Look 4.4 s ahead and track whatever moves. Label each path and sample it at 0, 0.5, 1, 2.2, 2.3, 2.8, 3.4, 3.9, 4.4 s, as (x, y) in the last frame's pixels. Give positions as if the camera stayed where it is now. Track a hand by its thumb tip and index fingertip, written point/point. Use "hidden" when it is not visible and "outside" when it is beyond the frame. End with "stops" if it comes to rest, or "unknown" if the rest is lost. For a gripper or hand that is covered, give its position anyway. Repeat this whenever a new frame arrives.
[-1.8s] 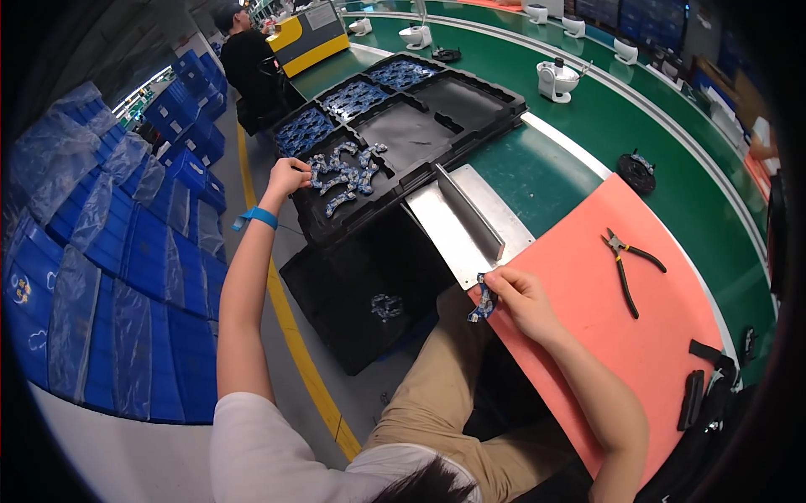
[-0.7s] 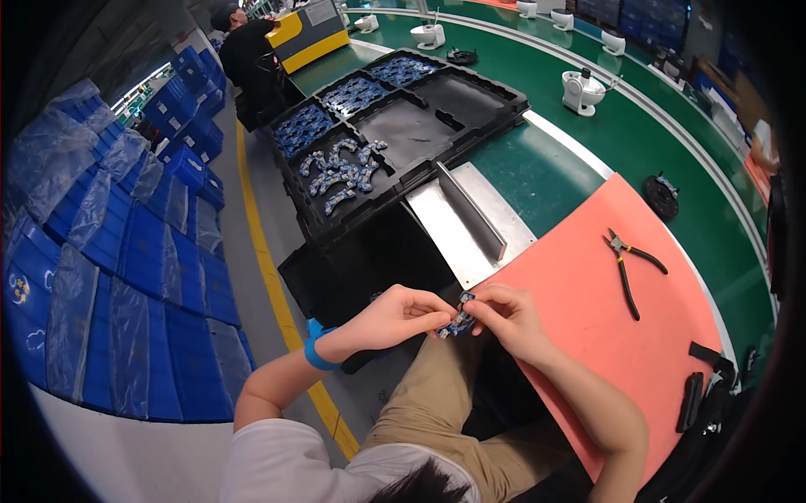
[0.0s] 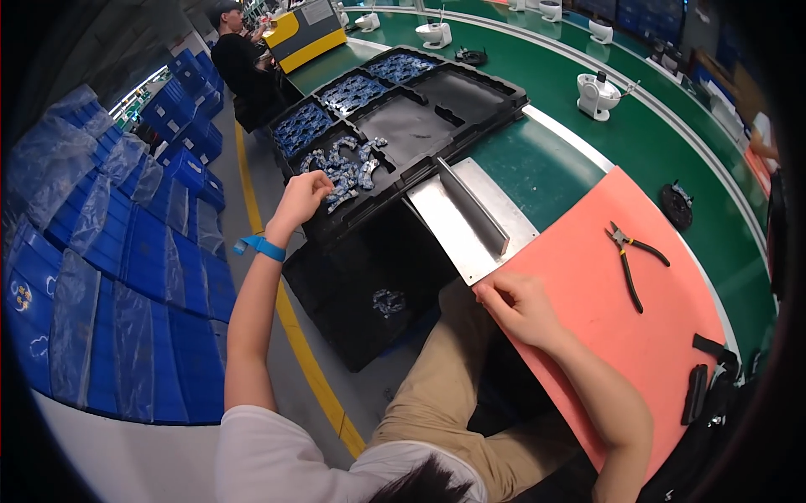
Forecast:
blue circuit board panel: (350, 93) (350, 93) (350, 93) (350, 93) (350, 93) (359, 95) (378, 27) (564, 260) (577, 254)
left hand: (329, 190)/(327, 189) (343, 200)/(340, 197) (341, 196)/(340, 188) (517, 309)/(526, 294) (497, 290)/(503, 276) (362, 110)/(352, 109) (342, 44)/(349, 49) (417, 196)/(428, 196) (311, 147)/(302, 147)
right hand: (483, 287)/(485, 296) (499, 297)/(498, 291) (601, 291)/(619, 230) (627, 271)/(645, 259) (628, 273)/(647, 259) (631, 278)/(651, 254) (635, 271)/(657, 244) (619, 268)/(611, 261) (629, 256)/(618, 259)

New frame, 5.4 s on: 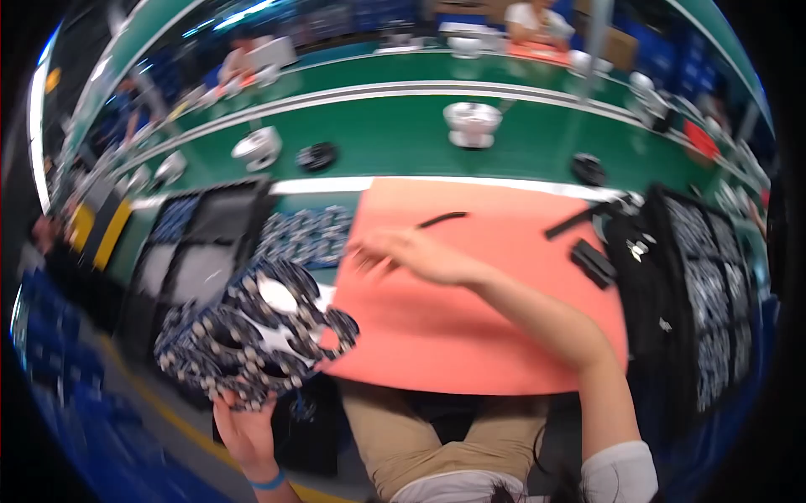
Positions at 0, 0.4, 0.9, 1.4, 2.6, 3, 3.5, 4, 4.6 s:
blue circuit board panel: (256, 333) (464, 323) (591, 251) stops
black and yellow cutting pliers: (431, 223) (431, 223) (431, 223) (431, 223) (431, 223) (414, 238) (389, 188) (756, 241) hidden
white dome camera housing: hidden hidden hidden (771, 276) (516, 263) (506, 257) stops
left hand: (211, 400)/(221, 381) (357, 335)/(381, 319) (459, 349)/(463, 314) (454, 349)/(459, 320) (427, 269)/(427, 255) (379, 259)/(387, 246) (359, 258)/(361, 250) (394, 286)/(393, 275) (399, 287)/(393, 281)
right hand: (367, 246)/(353, 247) (544, 309)/(519, 300) (636, 307)/(633, 306) unknown

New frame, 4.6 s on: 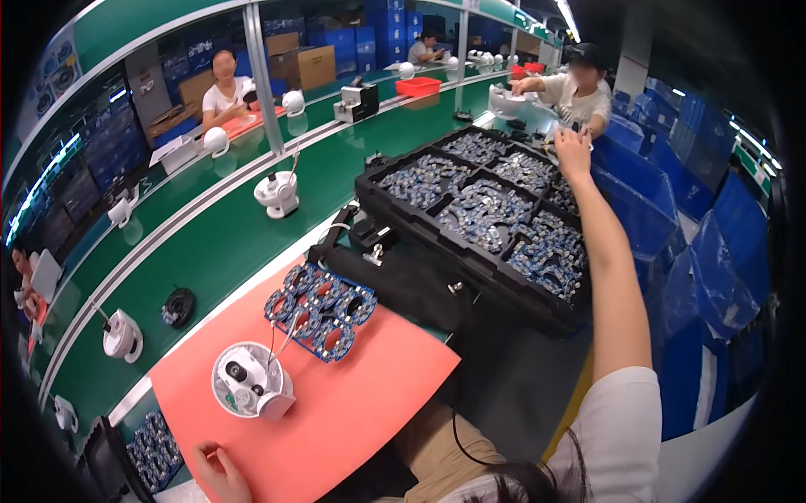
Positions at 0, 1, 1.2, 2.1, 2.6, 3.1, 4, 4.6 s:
black and yellow cutting pliers: (573, 130) (394, 436) (370, 442) (369, 272) (318, 163) (328, 172) (298, 290) (327, 488)
white dome camera housing: (560, 141) (338, 386) (323, 389) (326, 393) (327, 396) (346, 396) (226, 467) (184, 443)
white dome camera housing: (276, 192) (276, 192) (276, 192) (276, 192) (321, 159) (340, 150) (229, 263) (238, 481)
left hand: (221, 447)/(217, 444) (276, 442)/(249, 424) (265, 427)/(242, 410) (335, 450)/(309, 444) (357, 443)/(342, 432) (379, 428)/(327, 432) (278, 483)/(225, 501) (220, 465)/(178, 473)
right hand: (564, 145)/(561, 135) (393, 410)/(395, 414) (374, 416)/(370, 417) (353, 290)/(359, 284) (321, 173)/(330, 159) (335, 167)/(332, 161) (311, 262)/(295, 259) (328, 460)/(322, 465)

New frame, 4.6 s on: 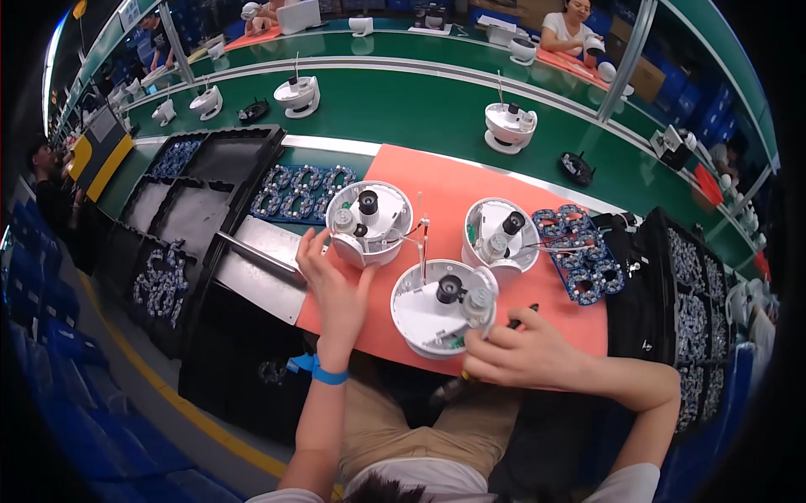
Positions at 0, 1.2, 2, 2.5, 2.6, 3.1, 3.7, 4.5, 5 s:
black and yellow cutting pliers: (463, 377) (447, 283) (453, 281) (461, 381) (474, 382) (588, 180) (561, 141) (637, 195) (589, 398)
white dome camera housing: (442, 308) (437, 324) (436, 321) (440, 319) (452, 321) (566, 148) (559, 140) stops
white dome camera housing: (509, 127) (509, 127) (509, 127) (509, 127) (509, 127) (509, 127) (509, 127) (618, 156) (591, 313)
left hand: (368, 265)/(326, 233) (396, 301)/(401, 292) (387, 296)/(390, 289) (373, 309)/(371, 306) (382, 311)/(381, 307) (423, 301)/(424, 295) (421, 309)/(424, 302) (416, 299)/(416, 286) (454, 333)/(457, 317)
right hand: (485, 358)/(482, 357) (484, 274)/(477, 260) (488, 274)/(493, 266) (478, 367)/(466, 358) (489, 369)/(479, 359) (591, 194)/(587, 172) (560, 153)/(570, 145) (631, 204)/(634, 186) (595, 380)/(596, 371)

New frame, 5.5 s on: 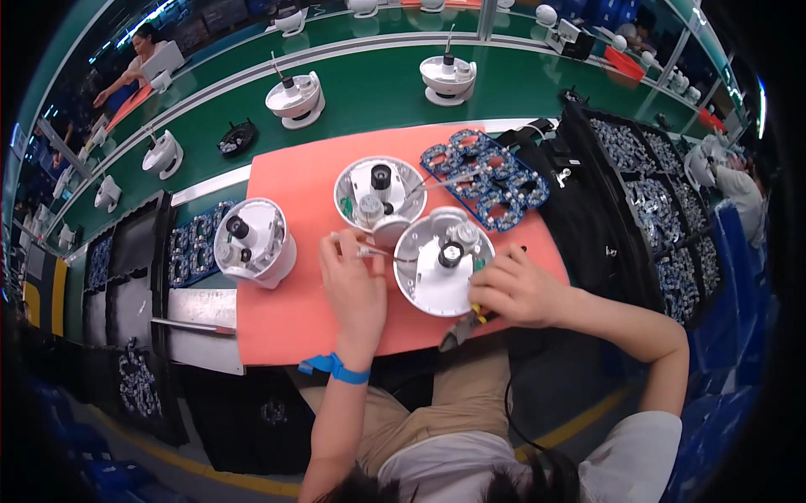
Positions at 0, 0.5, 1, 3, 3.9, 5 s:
black and yellow cutting pliers: (476, 316) (503, 204) (434, 224) (475, 85) (465, 79) (491, 236)
white dome camera housing: (443, 262) (446, 263) (444, 262) (481, 79) hidden (544, 82)
white dome camera housing: (295, 99) (295, 99) (295, 99) (295, 99) (383, 43) (438, 290)
left hand: (374, 258)/(361, 240) (420, 287)/(420, 272) (386, 259)/(383, 254) (369, 288)/(365, 284) (372, 284)/(370, 280) (421, 298)/(423, 283)
right hand: (486, 311)/(476, 298) (515, 212)/(507, 182) (468, 218)/(447, 193) (489, 86)/(483, 78) (469, 84)/(458, 68) (505, 239)/(495, 212)

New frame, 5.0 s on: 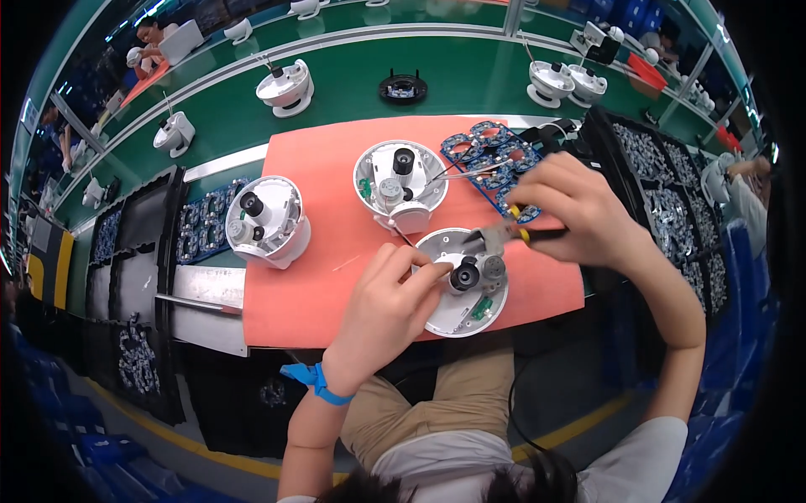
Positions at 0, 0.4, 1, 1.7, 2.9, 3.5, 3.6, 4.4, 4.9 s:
black and yellow cutting pliers: (514, 230) (486, 212) (460, 237) (495, 302) (470, 79) (456, 143) (453, 149) (456, 154) (457, 157)
white dome camera housing: (399, 182) (399, 182) (399, 182) (399, 182) (399, 182) (420, 194) (422, 195) stops
white dome camera housing: (458, 282) (461, 280) (456, 280) (455, 281) (438, 70) (471, 70) stops
left hand: (438, 289)/(442, 274) (426, 297)/(433, 283) (415, 263)/(420, 248) (364, 266)/(359, 254) (399, 212)/(392, 186) (408, 158)/(402, 158) (410, 155)/(405, 155) (413, 155)/(408, 153) (417, 156)/(412, 156)
right hand: (527, 235)/(520, 206) (511, 220)/(492, 188) (486, 233)/(481, 214) (489, 334)/(475, 323) (475, 90)/(478, 71) (484, 146)/(482, 127) (482, 150)/(478, 133) (481, 160)/(486, 144) (482, 162)/(485, 146)

